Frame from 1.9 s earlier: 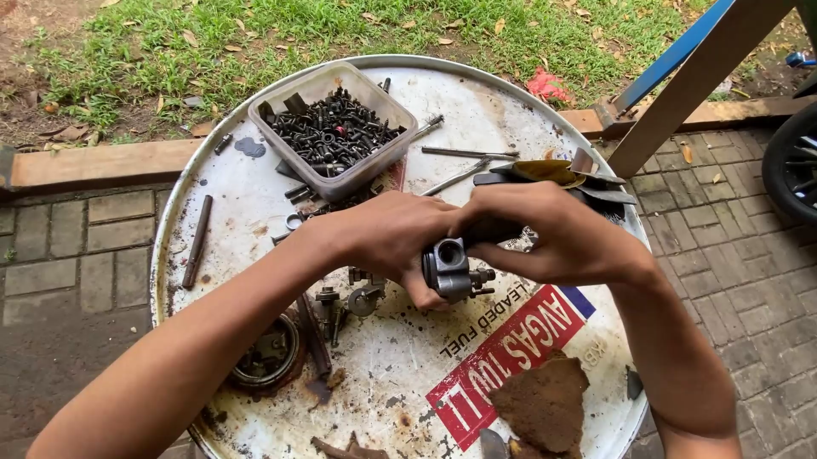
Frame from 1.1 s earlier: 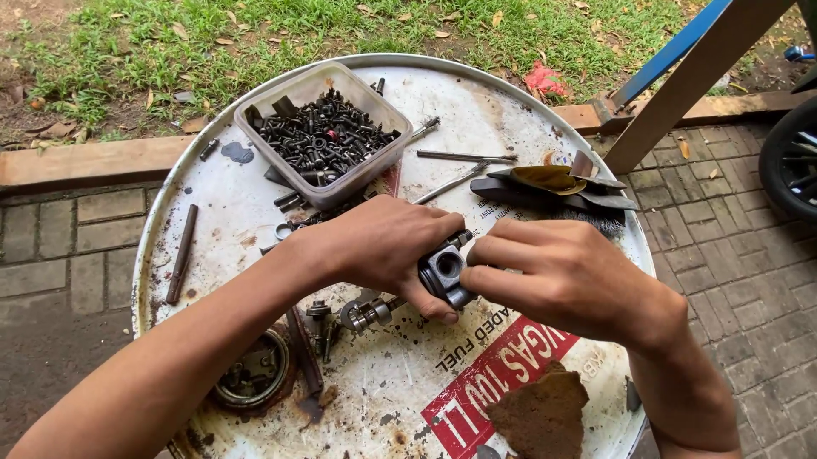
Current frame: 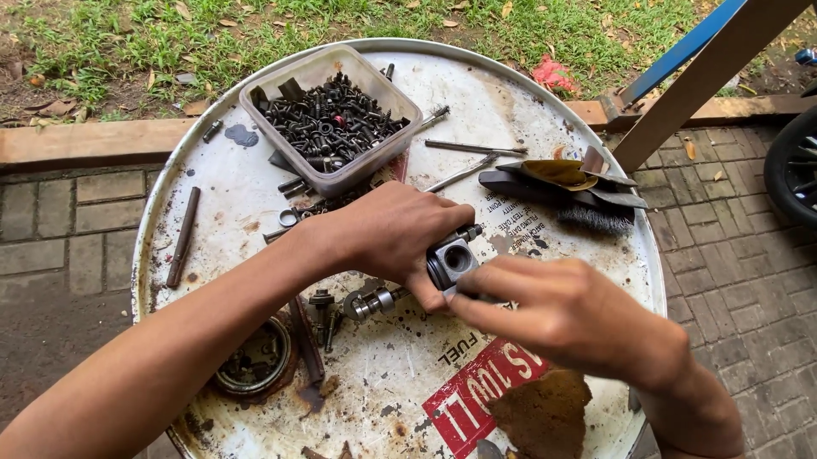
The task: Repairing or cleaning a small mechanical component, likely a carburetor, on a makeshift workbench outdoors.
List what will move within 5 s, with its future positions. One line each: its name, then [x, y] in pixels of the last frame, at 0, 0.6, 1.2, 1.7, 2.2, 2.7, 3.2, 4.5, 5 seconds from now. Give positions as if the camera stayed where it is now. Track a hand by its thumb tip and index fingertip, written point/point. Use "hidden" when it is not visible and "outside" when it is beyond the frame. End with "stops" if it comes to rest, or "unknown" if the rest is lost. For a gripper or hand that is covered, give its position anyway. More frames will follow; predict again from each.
small folded dark sandpaper: [465, 288] [446, 304] [457, 290] [503, 239] [489, 264] [484, 277] [483, 274] [465, 271] [470, 263]
left hand: [444, 327]/[438, 237] [433, 325]/[434, 237] [429, 329]/[434, 240] [439, 320]/[438, 241] [428, 310]/[463, 246] [432, 309]/[457, 247] [427, 302]/[466, 213] [427, 321]/[447, 248] [424, 312]/[461, 245]
right hand: [473, 306]/[465, 305] [455, 313]/[455, 317] [466, 292]/[456, 298] [494, 253]/[488, 234] [473, 276]/[464, 261] [486, 276]/[478, 266] [474, 276]/[468, 261] [450, 290]/[452, 256] [457, 283]/[448, 252]

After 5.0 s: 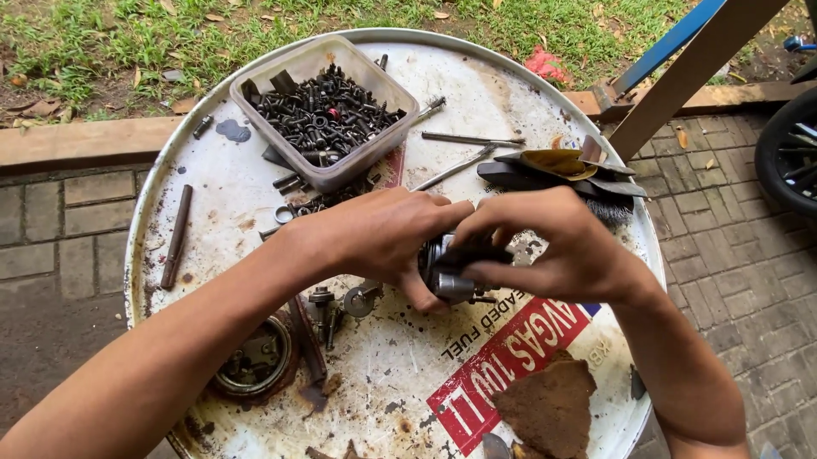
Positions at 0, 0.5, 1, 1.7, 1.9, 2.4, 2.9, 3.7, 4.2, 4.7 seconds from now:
small folded dark sandpaper: [475, 256] [474, 272] [482, 276] [472, 270] [462, 281] [466, 268] [467, 279] [458, 280] [481, 275] [463, 266]
left hand: [427, 307]/[463, 238] [428, 312]/[444, 236] [429, 311]/[445, 232] [432, 321]/[440, 236] [430, 323]/[440, 236] [432, 315]/[444, 237] [430, 322]/[443, 238] [428, 320]/[448, 243] [436, 322]/[463, 236] [439, 315]/[435, 260]
right hand: [462, 277]/[452, 245] [462, 279]/[463, 259] [463, 284]/[459, 263] [465, 278]/[479, 260] [455, 283]/[477, 267] [458, 288]/[452, 253] [450, 294]/[474, 266] [433, 301]/[465, 269] [479, 297]/[486, 273] [459, 282]/[433, 236]

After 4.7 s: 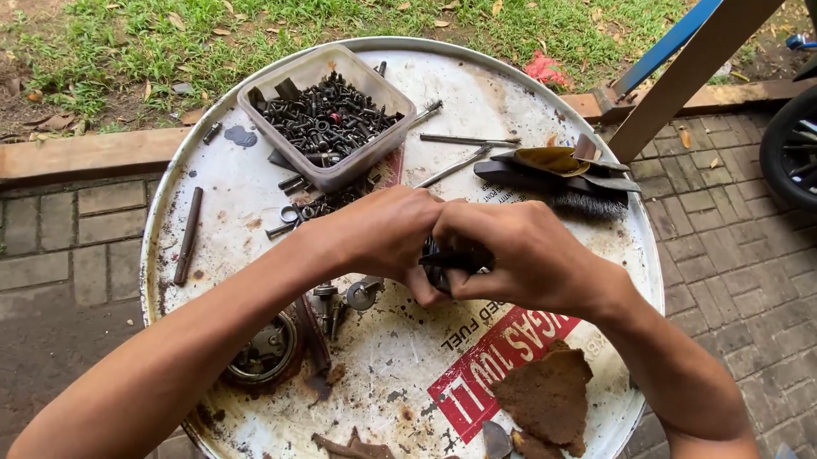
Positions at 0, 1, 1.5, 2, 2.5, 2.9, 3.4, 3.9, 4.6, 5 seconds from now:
small folded dark sandpaper: [458, 258] [471, 256] [450, 274] [454, 263] [450, 266] [470, 265] [445, 261] [460, 244] [473, 260] [477, 261]
left hand: [438, 306]/[433, 254] [438, 314]/[439, 229] [434, 314]/[438, 230] [429, 311]/[437, 232] [433, 314]/[450, 219] [434, 316]/[440, 236] [435, 309]/[446, 244] [442, 314]/[456, 228] [440, 315]/[447, 228] [442, 312]/[447, 225]
right hand: [456, 273]/[428, 230] [466, 262]/[464, 257] [451, 280]/[465, 262] [459, 281]/[445, 251] [452, 286]/[429, 258] [459, 281]/[439, 265] [441, 274]/[403, 249] [456, 255]/[436, 239] [463, 270]/[457, 252] [460, 268]/[456, 255]

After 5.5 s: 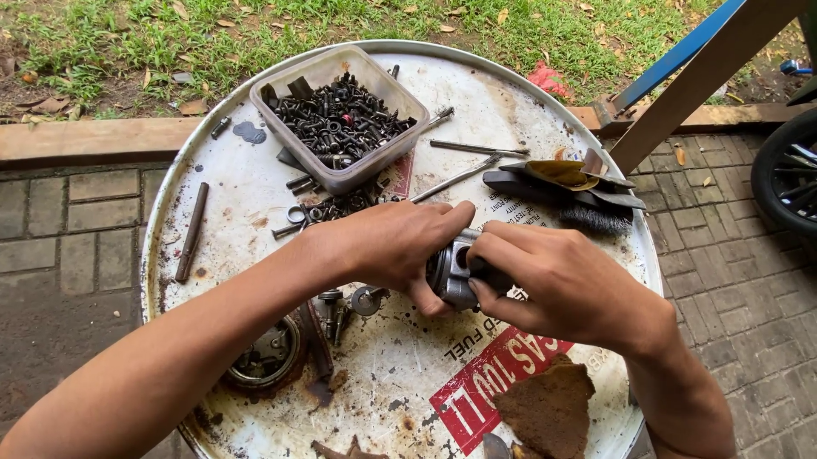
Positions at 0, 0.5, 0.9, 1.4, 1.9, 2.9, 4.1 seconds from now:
small folded dark sandpaper: [492, 279] [485, 282] [480, 276] [479, 277] [501, 268] [528, 202] [497, 252]
left hand: [431, 315]/[449, 238] [434, 322]/[455, 241] [434, 322]/[453, 241] [432, 324]/[463, 232] [437, 325]/[471, 241] [454, 318]/[446, 233] [447, 307]/[454, 230]
right hand: [475, 281]/[491, 273] [464, 278]/[478, 263] [462, 282]/[477, 268] [456, 281]/[464, 267] [476, 290]/[460, 245] [493, 214]/[495, 195] [484, 268]/[477, 245]

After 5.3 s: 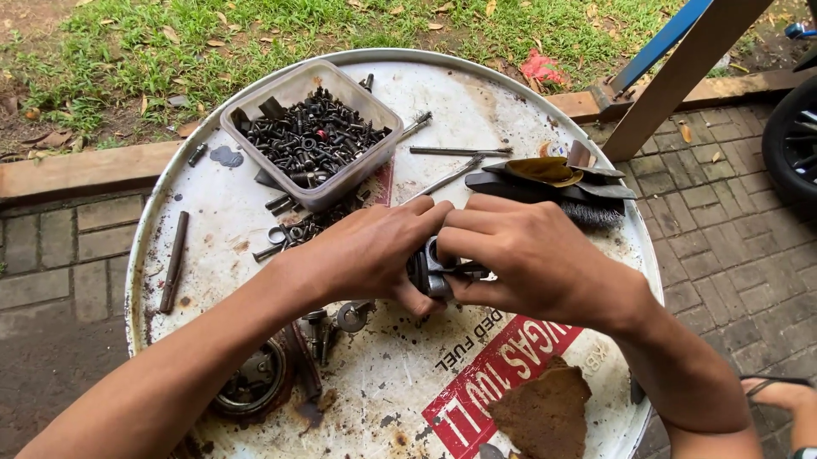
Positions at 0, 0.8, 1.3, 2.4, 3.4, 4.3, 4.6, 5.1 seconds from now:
small folded dark sandpaper: [467, 269] [450, 269] [460, 267] [446, 266] [458, 268] [502, 209] [469, 245] [465, 260]
left hand: [424, 314]/[429, 240] [424, 320]/[443, 239] [421, 308]/[451, 231] [423, 302]/[445, 238] [423, 322]/[446, 232] [423, 326]/[432, 237] [430, 322]/[430, 240] [436, 321]/[427, 268]
right hand: [435, 294]/[458, 264] [422, 285]/[423, 256] [434, 294]/[426, 258] [429, 283]/[419, 261] [445, 286]/[416, 253] [478, 232]/[471, 205] [468, 259]/[452, 252] [457, 272]/[447, 255]

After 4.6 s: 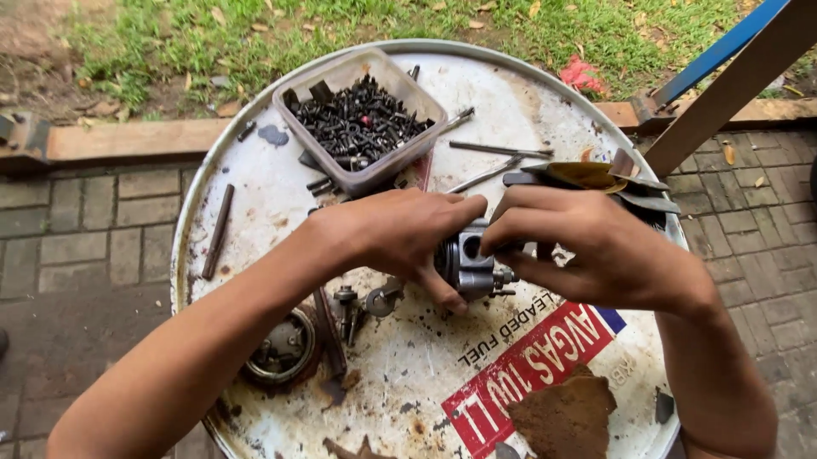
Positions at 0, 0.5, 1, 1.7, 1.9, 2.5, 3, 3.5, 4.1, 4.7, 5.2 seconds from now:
small folded dark sandpaper: [506, 245] [499, 260] [499, 272] [501, 272] [489, 274] [507, 265] [500, 271] [512, 261] [490, 262] [500, 256] [489, 255]
left hand: [457, 319]/[463, 238] [463, 318]/[457, 266] [471, 318]/[476, 251] [461, 308]/[480, 251] [466, 313]/[472, 263] [458, 310]/[468, 265] [460, 316]/[473, 276] [461, 316]/[478, 261] [458, 313]/[461, 274] [453, 314]/[470, 261] [456, 316]/[478, 264]
right hand: [502, 258]/[488, 249] [489, 271]/[482, 253] [488, 285]/[501, 265] [487, 279]/[505, 262] [466, 296]/[489, 265] [482, 296]/[488, 263] [476, 292]/[487, 263] [489, 285]/[498, 260] [468, 277]/[466, 261] [483, 276]/[479, 251] [472, 278]/[472, 253]

